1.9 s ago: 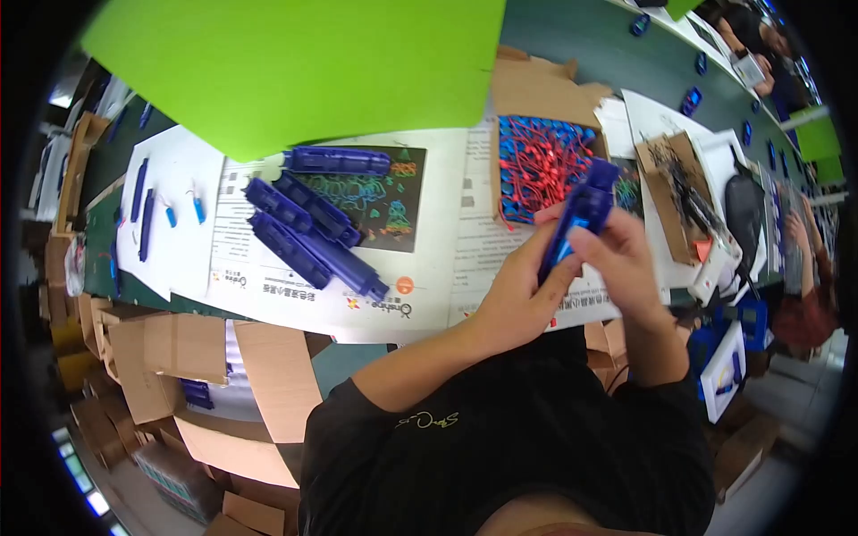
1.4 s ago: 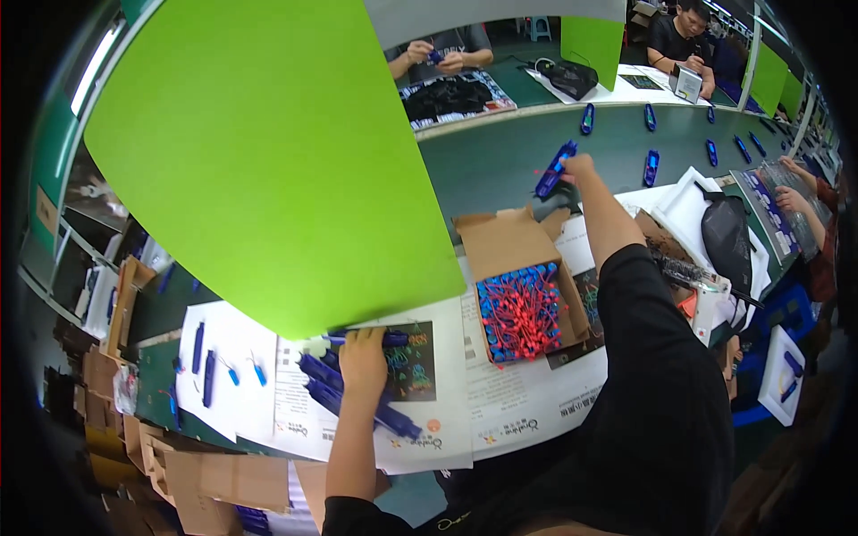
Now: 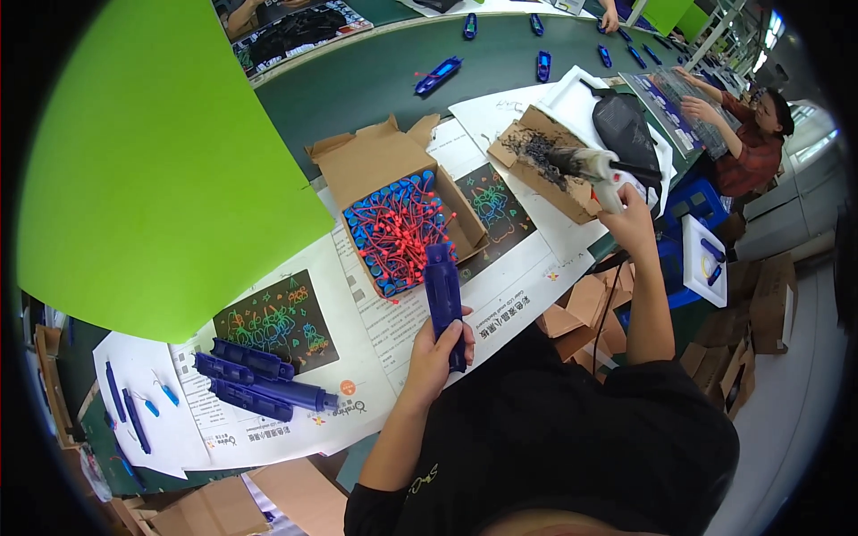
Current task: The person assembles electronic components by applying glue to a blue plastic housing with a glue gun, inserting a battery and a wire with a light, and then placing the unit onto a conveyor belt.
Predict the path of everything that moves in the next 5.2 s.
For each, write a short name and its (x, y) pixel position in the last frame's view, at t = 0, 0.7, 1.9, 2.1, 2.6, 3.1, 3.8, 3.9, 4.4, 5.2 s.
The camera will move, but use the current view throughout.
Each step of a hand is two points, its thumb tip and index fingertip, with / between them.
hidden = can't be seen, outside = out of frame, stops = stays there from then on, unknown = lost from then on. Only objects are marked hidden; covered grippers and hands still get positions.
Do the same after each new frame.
blue plastic housing: (445, 306) (436, 302) (449, 301) (445, 302) (395, 316) (397, 314) (426, 281) (424, 284) (426, 291) (427, 291)
white hot glue gun: (594, 166) (589, 270) (550, 257) (543, 268) (608, 168) (583, 184) stops
blue battery with red wire: hidden hidden hidden hidden hidden hidden (472, 301) (472, 297) (457, 291) (422, 287)
left hand: (457, 317)/(469, 308) (417, 307)/(455, 295) (429, 307)/(463, 299) (420, 309)/(454, 296) (373, 328)/(411, 309) (376, 322)/(415, 307) (440, 306)/(437, 288) (451, 311)/(435, 293) (393, 307)/(438, 295) (424, 300)/(443, 306)
right hand: (604, 208)/(612, 186) (627, 327)/(589, 284) (582, 319)/(548, 282) (589, 315)/(556, 260) (619, 179)/(613, 188) (485, 183)/(471, 170) (473, 310)/(434, 284) (466, 314)/(434, 281) (448, 281)/(445, 262) (443, 271)/(429, 247)

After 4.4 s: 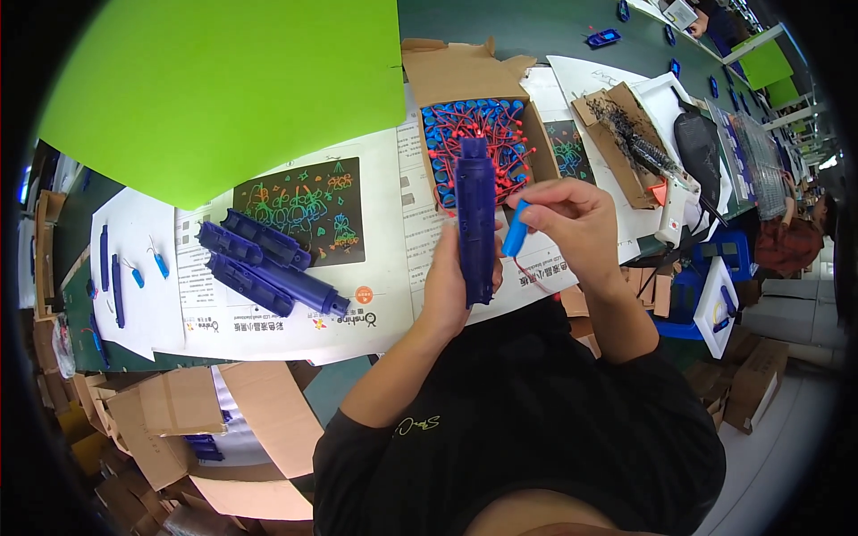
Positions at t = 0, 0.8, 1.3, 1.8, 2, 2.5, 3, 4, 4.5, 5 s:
blue plastic housing: (476, 221) (477, 221) outside (539, 32) stops
blue plastic housing: (231, 243) (231, 243) (231, 243) (226, 239) (241, 205) (492, 233) (472, 241) (481, 232) stops
white hot glue gun: (673, 177) (673, 177) (673, 177) (673, 177) (673, 177) (673, 177) (684, 164) (622, 258) (620, 249) (616, 244)
blue battery with red wire: (516, 229) (476, 215) outside (547, 28) stops
left hand: (446, 222)/(496, 226) (484, 225)/(497, 239) (279, 227)/(252, 204) (248, 236)/(196, 249) (289, 239)/(223, 224) (496, 258)/(504, 232) (480, 258)/(491, 239) (462, 235)/(489, 230) (465, 237)/(490, 230) (468, 242)/(487, 228)
right hand: (522, 212)/(523, 193) (518, 201)/(510, 172) outside (561, 15)/(564, 23) (550, 15)/(539, 14) (678, 199)/(683, 183) (672, 200)/(673, 191) (624, 324)/(602, 280) (614, 311)/(600, 276) (623, 294)/(605, 248)

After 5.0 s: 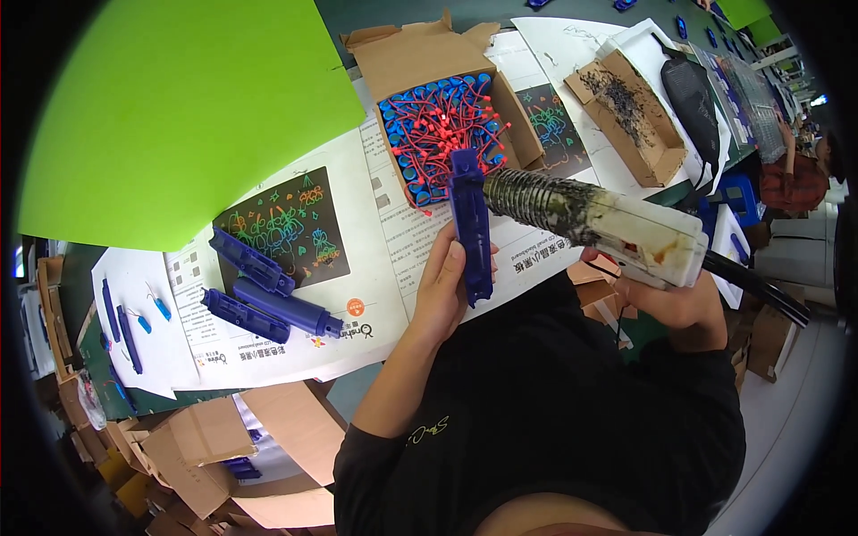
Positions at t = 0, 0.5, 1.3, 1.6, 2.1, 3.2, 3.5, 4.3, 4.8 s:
blue plastic housing: (471, 226) (419, 229) (423, 233) (418, 237) (427, 209) (472, 232) (478, 202) outside outside
blue plastic housing: (252, 261) (252, 261) (252, 261) (252, 261) (252, 261) (252, 261) (252, 261) (245, 229) (404, 250)
white hot glue gun: (614, 225) (718, 126) (671, 138) stops
blue battery with red wire: hidden hidden hidden (522, 63) (475, 222) (469, 226) (479, 219) outside outside
left hand: (453, 237)/(473, 216) (394, 246)/(434, 229) (401, 242)/(440, 226) (409, 242)/(435, 219) (471, 224)/(456, 207) (488, 241)/(471, 221) (478, 236)/(461, 214) (259, 245)/(242, 235) (384, 247)/(424, 243)
right hand: (628, 280)/(602, 229) (722, 152)/(712, 153) (501, 76)/(494, 56) (530, 72)/(523, 50) (520, 223)/(501, 183) (482, 230)/(473, 209) (479, 220)/(457, 190) outside (673, 161)/(678, 166)

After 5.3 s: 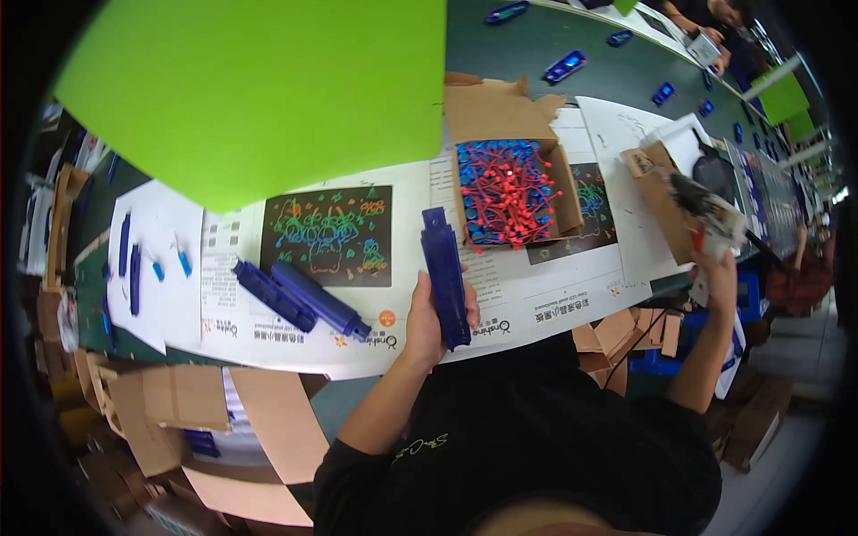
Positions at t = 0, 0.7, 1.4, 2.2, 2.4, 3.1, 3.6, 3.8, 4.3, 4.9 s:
blue plastic housing: (446, 279) (444, 276) (634, 237) (480, 285) (464, 286) (473, 287) (481, 286) (483, 288) (483, 288) (449, 287)
white hot glue gun: (713, 214) (706, 207) (645, 194) (741, 258) (668, 308) (597, 323) (613, 299) (615, 286) (603, 287) (689, 212)
glue-stained cardboard tray: (665, 198) (640, 192) (611, 180) (624, 195) stops
left hand: (420, 267)/(463, 268) (421, 263)/(464, 265) (632, 253)/(619, 217) (462, 267)/(507, 279) (441, 275)/(481, 274) (445, 277)/(484, 271) (455, 280)/(496, 284) (459, 281)/(500, 289) (455, 273)/(493, 277) (424, 275)/(472, 272)
right hand: (698, 254)/(697, 240) (685, 238)/(688, 220) (633, 230)/(633, 216) (732, 307)/(733, 258) (665, 354)/(654, 291) (599, 367)/(587, 333) (604, 343)/(601, 323) (608, 335)/(601, 311) (611, 332)/(604, 293) (691, 226)/(682, 229)

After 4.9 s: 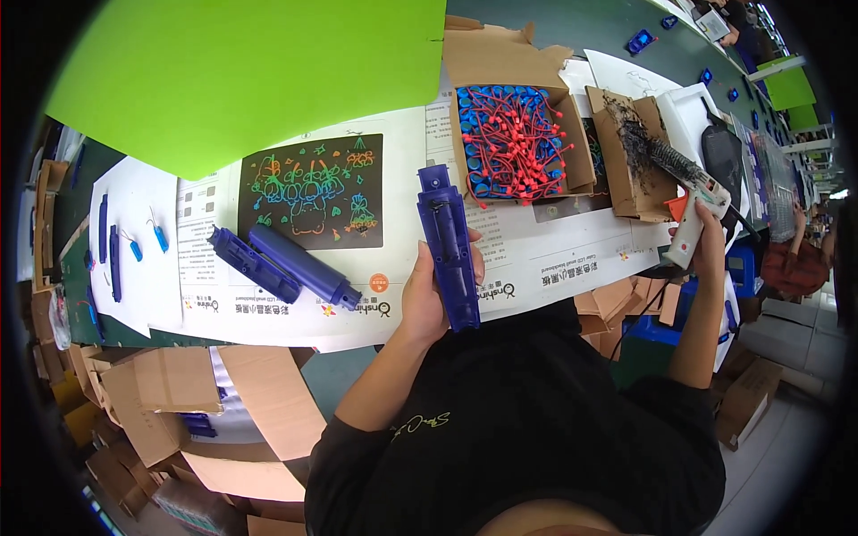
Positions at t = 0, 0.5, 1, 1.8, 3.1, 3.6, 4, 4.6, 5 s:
blue plastic housing: (448, 248) (449, 245) (437, 240) (476, 238) (542, 229) (568, 6) (580, 23) stops
blue plastic housing: (304, 265) (304, 265) (304, 265) (304, 265) (304, 265) (312, 261) (318, 253) (460, 258) (459, 260)
white hot glue gun: (698, 182) (695, 182) (695, 184) (695, 184) (695, 184) (695, 184) (695, 184) (695, 169) (697, 160)
blue battery with red wire: hidden hidden hidden (519, 248) (534, 254) (572, 0) (585, 17) stops
left hand: (419, 235)/(473, 232) (421, 229)/(471, 231) (416, 228)/(464, 230) (449, 223)/(495, 235) (535, 277)/(528, 239) (307, 273)/(328, 247) (319, 269)/(334, 242) (431, 231)/(466, 216) (430, 232)/(466, 219)
right hand: (702, 197)/(691, 199) (711, 194)/(708, 220) (567, 152)/(566, 134) (544, 254)/(541, 233) (519, 250)/(501, 214) outside outside/(664, 3) (686, 210)/(683, 217) (692, 221)/(690, 198)

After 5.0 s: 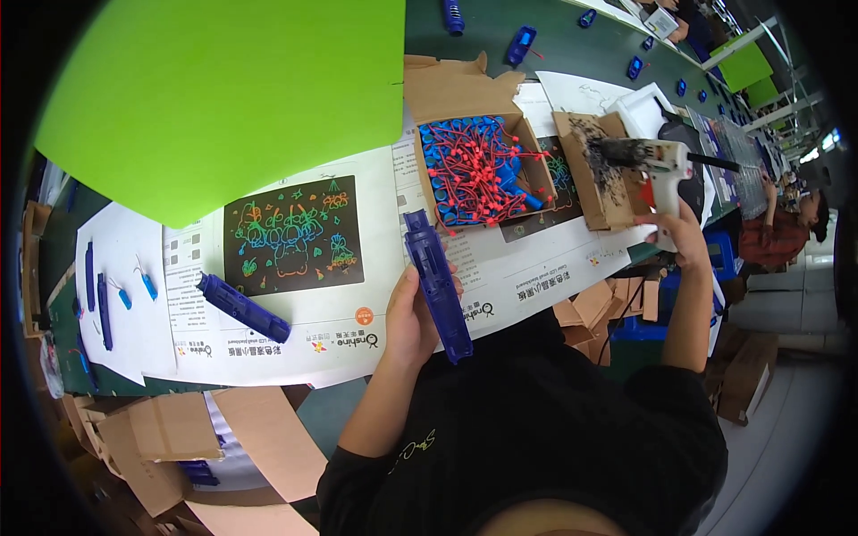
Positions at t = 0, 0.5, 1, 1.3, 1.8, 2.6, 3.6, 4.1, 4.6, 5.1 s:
blue plastic housing: (437, 285) (438, 281) (433, 278) (437, 278) (442, 281) (383, 288) (395, 287) (402, 288) (409, 284) (422, 278)
white hot glue gun: (654, 157) (727, 198) (610, 275) (577, 289) (578, 267) (659, 192) hidden hidden (633, 204) (633, 204)
blue battery with red wire: hidden hidden hidden hidden hidden hidden (521, 199) (537, 175) (511, 241) (419, 263)
left hand: (406, 262)/(439, 246) (406, 258)/(443, 240) (403, 257)/(442, 248) (406, 259)/(444, 252) (411, 262)/(448, 257) (359, 276)/(383, 240) (370, 269)/(404, 240) (375, 270)/(409, 241) (379, 265)/(416, 238) (387, 266)/(419, 248)
right hand: (657, 215)/(653, 194) (717, 250)/(715, 212) (623, 346)/(592, 313) (589, 344)/(569, 319) (583, 323)/(566, 299) (666, 262)/(646, 209) (590, 181)/(588, 178) (548, 194)/(551, 175) (513, 248)/(495, 212) (408, 277)/(413, 250)

